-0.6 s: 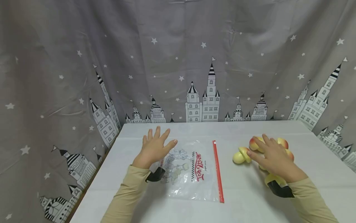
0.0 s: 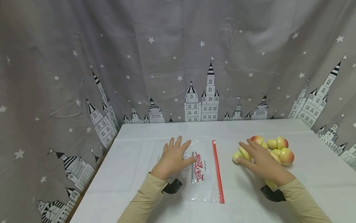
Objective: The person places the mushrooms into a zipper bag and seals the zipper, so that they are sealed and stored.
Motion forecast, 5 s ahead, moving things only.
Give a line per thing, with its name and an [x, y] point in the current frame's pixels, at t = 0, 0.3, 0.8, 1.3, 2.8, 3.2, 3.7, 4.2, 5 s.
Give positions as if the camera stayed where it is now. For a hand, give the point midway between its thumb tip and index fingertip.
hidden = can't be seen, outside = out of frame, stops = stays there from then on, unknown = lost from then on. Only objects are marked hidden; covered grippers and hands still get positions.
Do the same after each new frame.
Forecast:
left hand: [186, 149] [198, 161] [208, 176] [208, 179] [204, 176] [203, 176] [201, 173] [202, 180] [200, 172]
right hand: [231, 151] [228, 153] [221, 160] [215, 167] [213, 174] stops

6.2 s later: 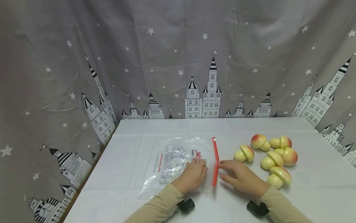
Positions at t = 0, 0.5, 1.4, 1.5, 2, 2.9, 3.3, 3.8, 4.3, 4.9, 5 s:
left hand: [199, 169] [199, 171] [205, 166] [206, 165] [203, 168] [197, 164] [193, 162] [191, 159] stops
right hand: [212, 171] [209, 174] [203, 171] [202, 170] [200, 172] [201, 171] [201, 172] [207, 176] [209, 176] [221, 150] [226, 148]

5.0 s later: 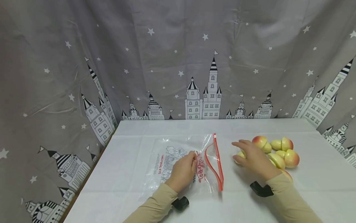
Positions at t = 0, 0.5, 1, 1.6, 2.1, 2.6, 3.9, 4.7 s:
yellow toy mushroom with red-tipped cap: [244, 156] [245, 156] [244, 156] [243, 154] [232, 154] [216, 157] [202, 159] [198, 159]
right hand: [226, 149] [231, 152] [231, 152] [230, 150] [219, 150] [204, 154] [193, 160] [191, 158]

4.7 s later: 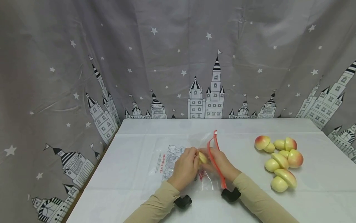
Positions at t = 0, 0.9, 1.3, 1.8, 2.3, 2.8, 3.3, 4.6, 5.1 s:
right hand: [194, 157] [191, 158] [194, 157] [216, 143] [225, 138] [252, 130] [286, 138] [285, 150] [287, 147]

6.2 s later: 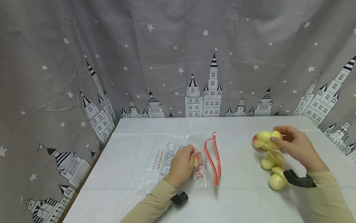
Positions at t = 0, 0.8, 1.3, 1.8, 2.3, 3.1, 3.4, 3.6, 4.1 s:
yellow toy mushroom with red-tipped cap: [271, 139] [236, 142] [219, 149] [212, 151] [207, 153] [206, 154] [204, 154] [203, 155] [199, 156]
right hand: [265, 134] [229, 137] [212, 144] [204, 147] [203, 149] [203, 149] [202, 149] [201, 150] [196, 155]

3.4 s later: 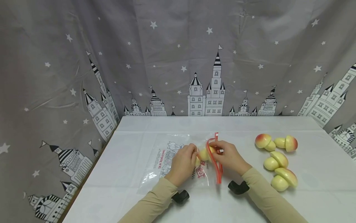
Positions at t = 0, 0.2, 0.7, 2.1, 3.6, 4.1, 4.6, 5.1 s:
right hand: [204, 149] [203, 150] [198, 155] [192, 158] [230, 135] [266, 132] [278, 136] [278, 140]

